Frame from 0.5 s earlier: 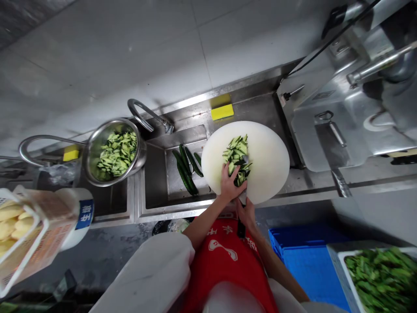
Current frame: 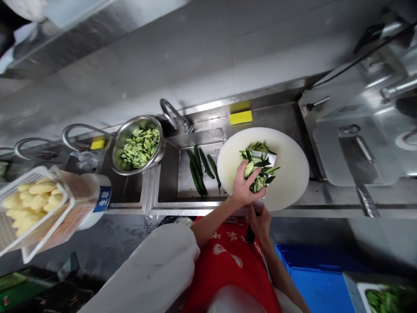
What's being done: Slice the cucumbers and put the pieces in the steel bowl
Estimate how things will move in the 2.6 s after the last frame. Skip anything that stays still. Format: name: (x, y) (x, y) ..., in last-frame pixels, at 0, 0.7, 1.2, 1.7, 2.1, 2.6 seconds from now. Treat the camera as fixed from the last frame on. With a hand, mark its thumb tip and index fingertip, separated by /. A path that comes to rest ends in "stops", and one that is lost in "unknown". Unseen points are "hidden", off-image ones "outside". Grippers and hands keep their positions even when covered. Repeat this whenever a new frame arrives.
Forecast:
steel cleaver with black handle: (259, 193) (132, 158) (126, 157) (222, 185) (294, 211) (299, 182)
large heap of cucumber slices: (259, 171) (123, 143) (121, 148) hidden hidden hidden
small heap of cucumber slices: (259, 148) (259, 148) (259, 148) (259, 148) (259, 148) (255, 166)
left hand: (265, 188)/(261, 169) (129, 140)/(124, 137) (129, 144)/(130, 135) (141, 154)/(149, 151) (246, 153)/(245, 143) (253, 165)/(254, 154)
right hand: (249, 203)/(251, 205) (129, 162)/(131, 160) (127, 162)/(131, 161) (213, 199)/(219, 211) (288, 214)/(290, 230) (298, 189)/(300, 201)

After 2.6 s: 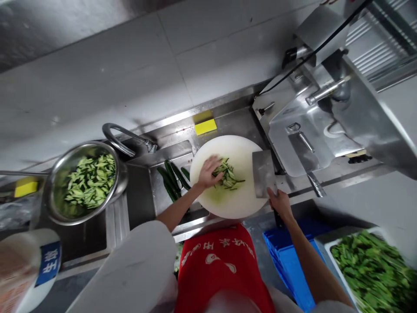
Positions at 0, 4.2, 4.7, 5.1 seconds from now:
steel cleaver with black handle: (266, 181) (225, 182) stops
large steel bowl: (83, 183) (108, 196) (115, 209) (111, 228)
left hand: (224, 175)/(223, 164) (68, 214)/(69, 212) (76, 250)/(76, 251) (84, 270)/(86, 278)
right hand: (266, 188)/(270, 197) (122, 197)/(127, 187) (163, 194)/(167, 196) (174, 202)/(178, 200)

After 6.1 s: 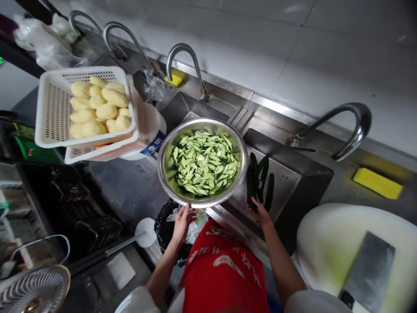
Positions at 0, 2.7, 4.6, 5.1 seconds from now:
large steel bowl: (203, 163) (189, 156) stops
bunch of whole cucumbers: (256, 180) (238, 170) (240, 169) (249, 178)
dark green cucumber: hidden (287, 182) (285, 200) (285, 200)
left hand: (188, 205)/(192, 207) (258, 189)/(258, 193) (241, 184)/(231, 172) unknown
right hand: (249, 197)/(249, 199) (273, 189)/(274, 187) (242, 179)/(245, 179) (247, 179)/(245, 180)

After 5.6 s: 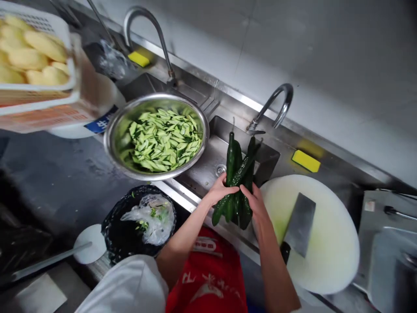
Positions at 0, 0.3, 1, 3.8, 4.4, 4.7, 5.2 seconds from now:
bunch of whole cucumbers: (237, 181) (223, 233) hidden hidden hidden hidden hidden
dark green cucumber: (236, 180) (236, 180) (236, 180) (236, 180) (236, 180) (236, 180) (261, 201)
dark green cucumber: (247, 187) (247, 187) (247, 187) (247, 187) (247, 187) (247, 187) (271, 203)
left hand: (241, 189)/(237, 175) (222, 257)/(218, 219) unknown
right hand: (241, 186)/(242, 181) (228, 253)/(232, 223) unknown

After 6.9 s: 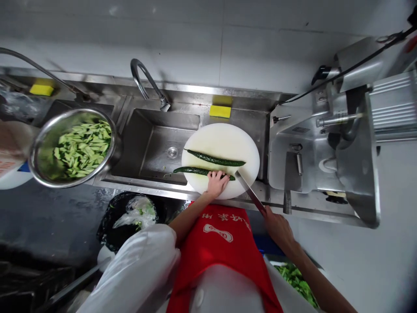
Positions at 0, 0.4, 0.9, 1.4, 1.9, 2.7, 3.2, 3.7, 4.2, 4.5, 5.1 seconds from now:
steel cleaver with black handle: (249, 190) (250, 191) (249, 192) (245, 190) (240, 186) (227, 184) (221, 183) (212, 183) (213, 179) (208, 182) (203, 182)
dark green cucumber: (205, 172) (208, 172) (206, 171) (205, 170) (206, 170) (201, 171) (198, 170) (193, 171) (193, 170) (196, 168) (190, 169)
left hand: (228, 180)/(229, 176) (232, 180)/(234, 177) (231, 181)/(234, 177) (225, 178)/(227, 175) (218, 177)/(220, 174) (212, 176)/(214, 173) (207, 175)/(209, 172) (200, 174)/(201, 171) (192, 173)/(193, 171) (195, 173)/(196, 171) (187, 175)/(190, 172)
right hand: (263, 212)/(265, 214) (265, 213)/(266, 214) (265, 215)/(266, 215) (263, 215)/(264, 215) (253, 209)/(256, 210) (240, 205)/(243, 205) (233, 203)/(237, 204) (226, 202)/(230, 203) (225, 196)/(229, 197) (220, 199)/(224, 200) (217, 200)/(221, 199)

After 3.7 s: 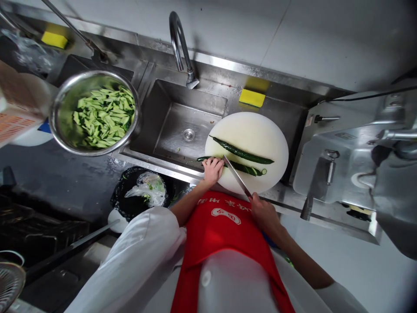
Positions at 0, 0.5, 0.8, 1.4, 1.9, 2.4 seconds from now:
steel cleaver with black handle: (238, 177) (238, 173) (233, 175) (229, 175) (229, 173) (256, 170)
dark green cucumber: (229, 164) (233, 165) (237, 164) (233, 165) (220, 168) (220, 168)
cucumber stem end: (200, 159) hidden hidden hidden (182, 174) hidden
left hand: (224, 164)/(225, 162) (216, 162)/(217, 160) (219, 163)/(220, 161) (211, 164)/(213, 161) (182, 175)/(184, 172) (143, 179)/(145, 178)
right hand: (251, 200)/(253, 201) (249, 192)/(252, 194) (245, 195)/(247, 196) (242, 196)/(244, 195) (239, 189)/(242, 190) (263, 194)/(268, 196)

